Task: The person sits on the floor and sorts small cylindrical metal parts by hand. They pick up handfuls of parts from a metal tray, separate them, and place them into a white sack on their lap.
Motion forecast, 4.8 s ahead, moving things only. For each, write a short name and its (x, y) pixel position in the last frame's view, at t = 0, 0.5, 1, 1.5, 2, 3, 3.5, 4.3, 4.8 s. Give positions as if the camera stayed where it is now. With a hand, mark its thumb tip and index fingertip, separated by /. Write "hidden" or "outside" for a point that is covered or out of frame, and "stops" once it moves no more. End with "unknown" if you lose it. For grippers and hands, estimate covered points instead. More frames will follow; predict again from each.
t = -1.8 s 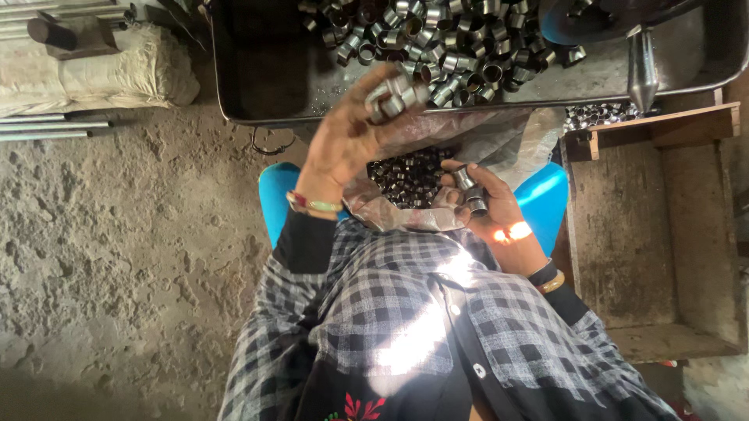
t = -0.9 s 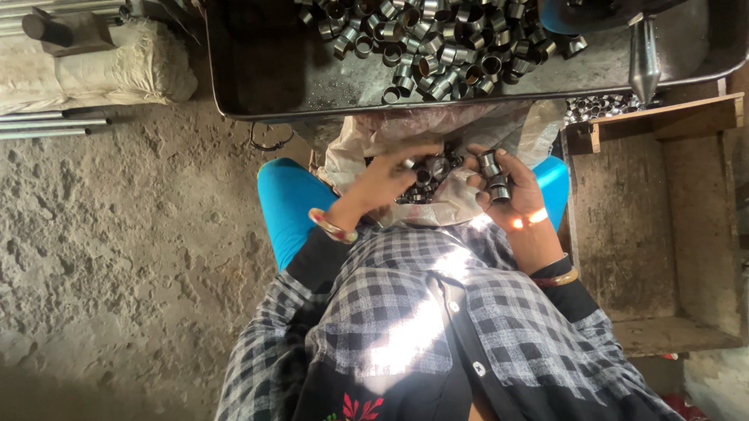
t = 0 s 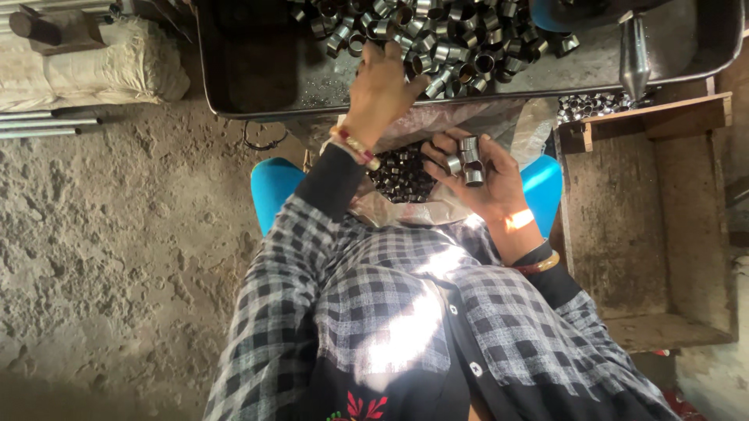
handful of metal rings: hidden hidden (368, 36) (387, 88) (405, 163) hidden hidden hidden hidden
handful of metal rings: hidden hidden hidden (531, 75) (437, 160) (479, 194) (472, 207) (465, 202) (460, 173)
handful of metal rings: hidden hidden hidden hidden hidden hidden hidden (369, 76) (436, 183)
left hand: (425, 82)/(393, 53) (433, 100)/(399, 57) (389, 89)/(381, 51) (379, 99)/(388, 68) (385, 143)/(416, 134) (389, 110)/(395, 103) (367, 85)/(348, 43) (348, 62)/(367, 42) (428, 200)/(458, 161)
right hand: (483, 136)/(447, 130) (538, 71)/(562, 34) (518, 67)/(548, 26) (528, 74)/(526, 63) (428, 172)/(422, 125) (484, 169)/(469, 166) (470, 182)/(458, 180) (466, 175)/(448, 176) (456, 180)/(446, 146)

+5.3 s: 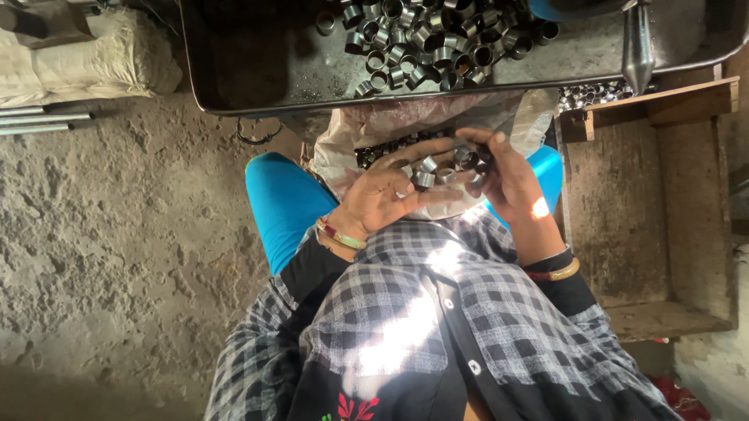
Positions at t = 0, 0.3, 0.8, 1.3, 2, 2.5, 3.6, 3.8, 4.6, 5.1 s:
handful of metal rings: (475, 164) (488, 168) (448, 175) (440, 186) (456, 175) (470, 134) (468, 204) (466, 199) (455, 196) (460, 185)
handful of metal rings: (426, 174) (407, 163) hidden hidden hidden hidden hidden hidden hidden hidden
handful of metal rings: hidden hidden hidden hidden (386, 124) (410, 151) hidden hidden hidden hidden
handful of metal rings: hidden hidden hidden hidden hidden hidden hidden hidden (369, 63) (418, 148)
left hand: (411, 189)/(448, 145) (402, 167)/(409, 138) (457, 179)/(460, 137) (376, 50)/(363, 2) (363, 116)/(391, 103) (392, 138)/(421, 134) outside (413, 1)/outside (347, 73)/(351, 33) (392, 143)/(414, 114)
right hand: (501, 133)/(463, 135) (503, 137)/(479, 141) (464, 153)/(435, 155) (452, 159)/(433, 169) (463, 156)/(448, 144) (458, 136)/(455, 118) (466, 173)/(450, 176) (467, 177)/(450, 182) (454, 168)/(436, 176) (467, 161)/(450, 155)

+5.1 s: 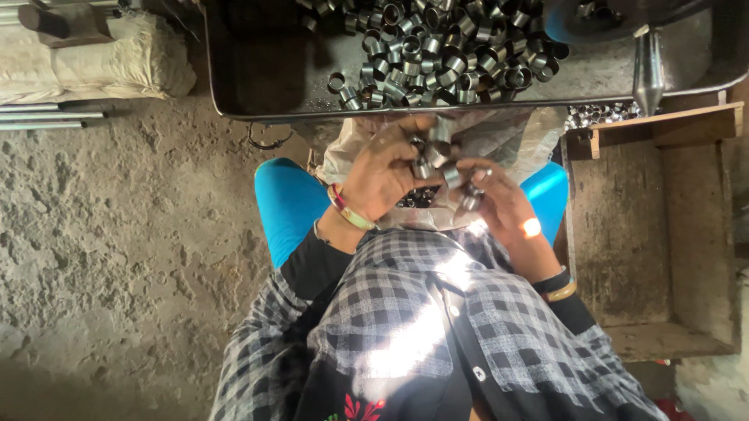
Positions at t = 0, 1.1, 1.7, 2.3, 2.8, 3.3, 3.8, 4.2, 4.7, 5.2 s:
handful of metal rings: (472, 195) (519, 186) (488, 203) (461, 189) (436, 185) hidden hidden hidden hidden hidden
handful of metal rings: (434, 157) (449, 172) (411, 172) hidden hidden hidden hidden hidden hidden hidden
handful of metal rings: hidden hidden hidden hidden hidden (355, 58) (437, 170) (435, 166) hidden hidden
left hand: (409, 151)/(432, 123) (435, 179)/(451, 158) (406, 179)/(418, 164) (450, 151)/(465, 141) (391, 100)/(356, 58) (365, 63)/(360, 33) (415, 139)/(444, 130) (429, 164)/(439, 146) (413, 87)/(392, 39) (374, 60)/(379, 37)
right hand: (480, 173)/(463, 165) (530, 162)/(516, 154) (493, 176)/(478, 174) (488, 163)/(459, 160) (455, 171)/(459, 145) (504, 165)/(490, 159) (482, 152)/(441, 160) (512, 157)/(478, 155) (515, 101)/(562, 51) (511, 91)/(553, 35)

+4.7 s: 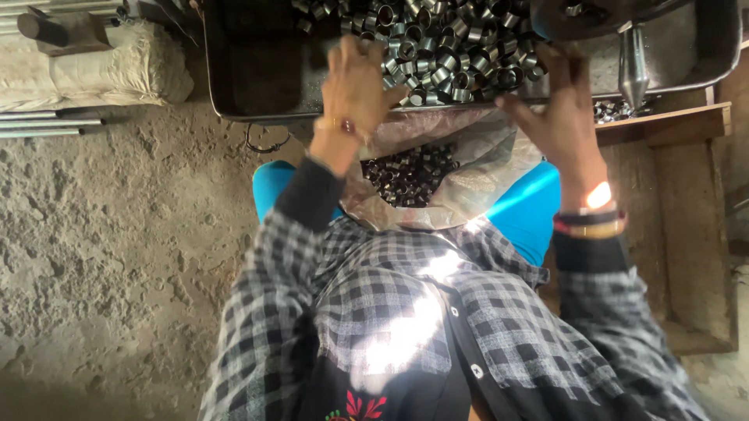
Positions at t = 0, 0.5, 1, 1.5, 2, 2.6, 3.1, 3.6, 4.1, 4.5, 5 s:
handful of metal rings: hidden hidden (373, 65) (402, 125) hidden hidden hidden hidden hidden hidden hidden
handful of metal rings: hidden hidden hidden hidden hidden (370, 59) (366, 52) (383, 75) (385, 79) (400, 88) (423, 157)
left hand: (402, 93)/(380, 48) (364, 68)/(368, 47) (358, 56)/(361, 27) (380, 103)/(412, 94) (400, 81)/(380, 12) (372, 63)/(360, 32) (350, 45)/(355, 24) (371, 90)/(376, 50) (363, 70)/(375, 56) (380, 71)/(390, 69) (421, 157)/(423, 153)
right hand: (501, 105)/(544, 55) (498, 95)/(537, 41) (519, 76)/(537, 52) (494, 95)/(536, 47) (485, 106)/(532, 44) (489, 92)/(531, 30) (486, 87)/(533, 26) (495, 89)/(531, 31) (503, 73)/(526, 44) (500, 75)/(527, 43) (499, 78)/(529, 41)

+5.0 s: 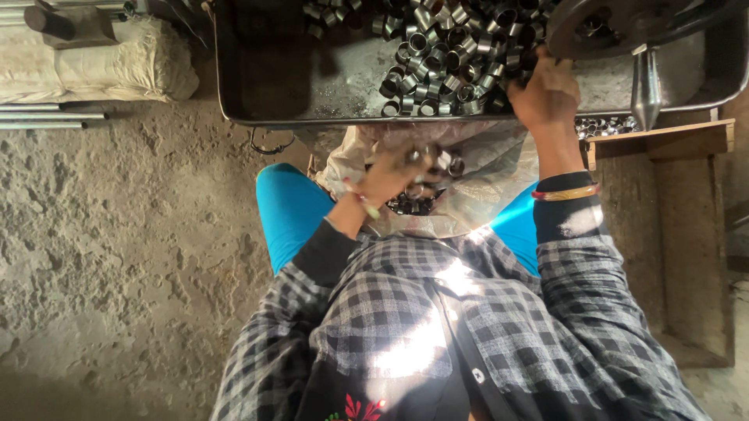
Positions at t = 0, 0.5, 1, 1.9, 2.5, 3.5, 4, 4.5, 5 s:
handful of metal rings: (431, 161) (424, 178) (432, 177) hidden hidden hidden hidden hidden hidden
handful of metal rings: hidden hidden (555, 97) (448, 178) (484, 194) (480, 175) (487, 163) (509, 172) (516, 183)
handful of metal rings: hidden hidden hidden hidden hidden (401, 156) (423, 169) hidden hidden
left hand: (429, 161)/(431, 157) (426, 177)/(430, 174) (426, 164)/(443, 155) (428, 162)/(443, 158) (407, 95)/(409, 77) (384, 149)/(408, 141) (423, 180)/(424, 164) (435, 156)/(432, 151) (425, 104)/(419, 55)
right hand: (510, 85)/(541, 50) (517, 80)/(549, 49) (560, 77)/(555, 69) (445, 174)/(443, 160) (506, 171)/(480, 179) (502, 152)/(483, 157) (507, 146)/(486, 146) (533, 151)/(497, 158) (533, 162)/(503, 171)

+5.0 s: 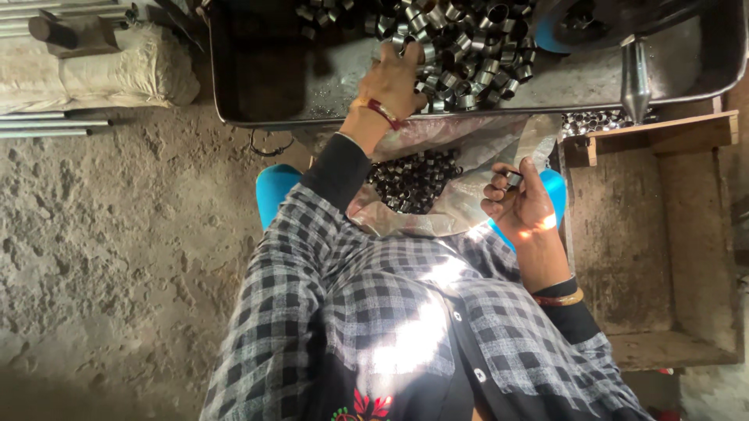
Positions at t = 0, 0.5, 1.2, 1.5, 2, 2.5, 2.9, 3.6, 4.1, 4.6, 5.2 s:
handful of metal rings: (513, 180) (511, 183) (495, 183) (455, 173) (488, 195) (504, 196) (503, 190) (488, 184) (470, 192) (470, 197) (453, 202)
handful of metal rings: hidden hidden (414, 149) (417, 169) (417, 183) hidden hidden hidden hidden hidden hidden
handful of metal rings: hidden hidden hidden hidden hidden hidden hidden (340, 55) (396, 139) (408, 170) (422, 177)
left hand: (421, 104)/(413, 55) (405, 87)/(403, 53) (399, 171)/(416, 142) (402, 151)/(428, 152) (421, 177)/(422, 167) (388, 57)/(377, 34) (371, 52)/(357, 8) (312, 27)/(328, 21) (371, 117)/(405, 89) (406, 159)/(413, 154) (405, 158)/(429, 151)
right hand: (529, 159)/(500, 169) (526, 161)/(500, 171) (512, 155)/(478, 160) (438, 171)/(436, 158) (492, 167)/(478, 167) (514, 163)/(492, 169) (514, 159)/(492, 166) (502, 161)/(475, 174) (481, 168)/(455, 183) (480, 172)/(456, 187) (460, 182)/(441, 190)

